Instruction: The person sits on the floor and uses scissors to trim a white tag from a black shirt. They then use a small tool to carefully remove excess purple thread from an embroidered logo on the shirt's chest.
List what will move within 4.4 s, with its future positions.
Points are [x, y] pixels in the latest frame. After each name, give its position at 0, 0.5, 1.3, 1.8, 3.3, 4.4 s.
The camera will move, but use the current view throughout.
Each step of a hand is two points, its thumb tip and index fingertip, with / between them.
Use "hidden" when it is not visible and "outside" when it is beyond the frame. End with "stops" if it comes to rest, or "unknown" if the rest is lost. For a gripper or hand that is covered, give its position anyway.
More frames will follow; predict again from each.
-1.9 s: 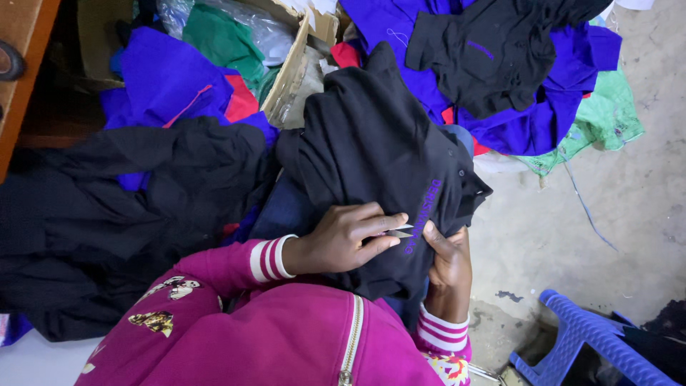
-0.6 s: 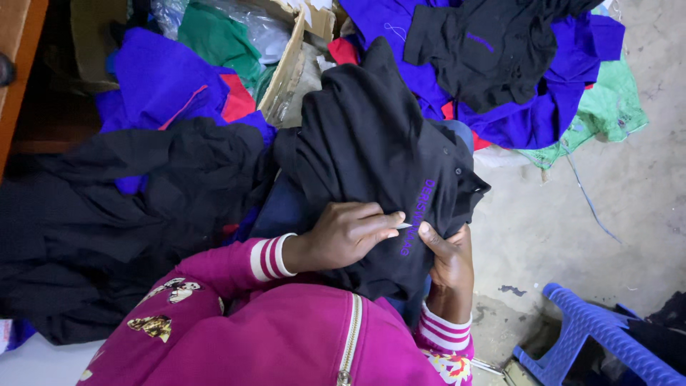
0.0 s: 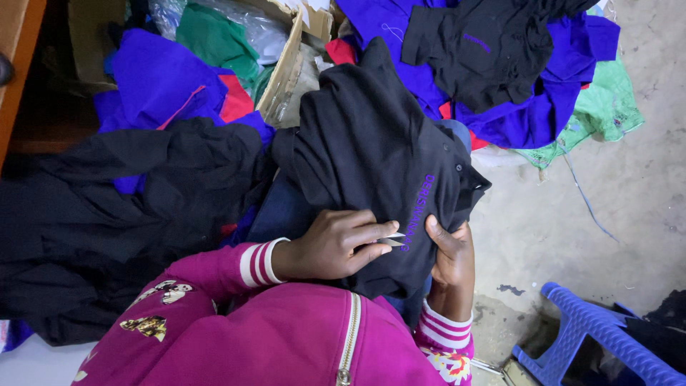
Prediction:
small metal thread snips: [390, 239] [393, 239] [390, 235] [393, 236] [398, 243] [401, 146]
black polo shirt with purple logo: [377, 164] [375, 165] [376, 165] [376, 166] [372, 166] [308, 130]
left hand: [392, 252]/[402, 235] [392, 251]/[403, 238] [391, 249]/[402, 232] [393, 248]/[402, 235] [394, 257]/[398, 248] [412, 160]/[415, 167]
right hand: [427, 220]/[432, 202] [426, 219]/[432, 200] [426, 223]/[431, 205] [424, 224]/[428, 206] [432, 216]/[436, 203] [455, 91]/[455, 86]

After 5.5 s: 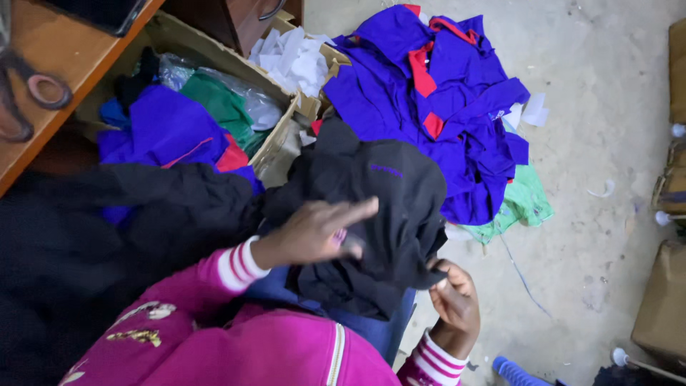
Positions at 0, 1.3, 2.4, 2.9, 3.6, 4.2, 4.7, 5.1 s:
small metal thread snips: [340, 236] [352, 216] hidden [384, 232] stops
black polo shirt with purple logo: [381, 220] [378, 238] [382, 227] [394, 235] stops
left hand: [357, 261]/[367, 225] [365, 228]/[367, 219] [374, 297]/[380, 284] [382, 247]/[396, 227] [381, 245]/[396, 226] [382, 244]/[397, 226] [390, 248]/[397, 229] [390, 240]/[394, 231]
right hand: [440, 287]/[436, 287] [450, 284]/[428, 297] [394, 252]/[399, 229] [400, 253]/[407, 230] stops

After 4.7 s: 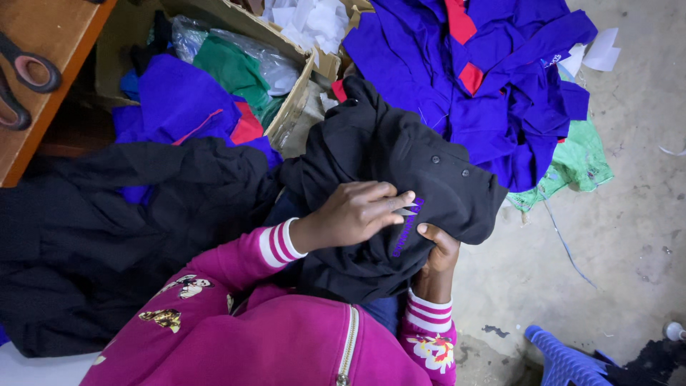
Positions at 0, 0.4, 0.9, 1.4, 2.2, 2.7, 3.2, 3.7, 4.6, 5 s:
small metal thread snips: [403, 209] [405, 206] [402, 215] [398, 218] [404, 218] [405, 218] [402, 216] [406, 215] [399, 230] [402, 228]
left hand: [406, 226]/[415, 205] [406, 217]/[410, 207] [402, 229]/[412, 210] [399, 231]/[410, 214] [403, 228]/[410, 221] [402, 229]/[411, 218] [403, 229]/[412, 212] [408, 226]/[415, 213] [399, 241]/[409, 225] [400, 241]/[411, 225]
right hand: [416, 229]/[425, 204] [417, 231]/[427, 201] [434, 228]/[434, 207] [437, 228]/[432, 207] [434, 231]/[428, 209] [433, 235]/[428, 212] [429, 235]/[431, 209] [427, 237]/[430, 209] [438, 232]/[432, 212] [437, 232]/[432, 212]

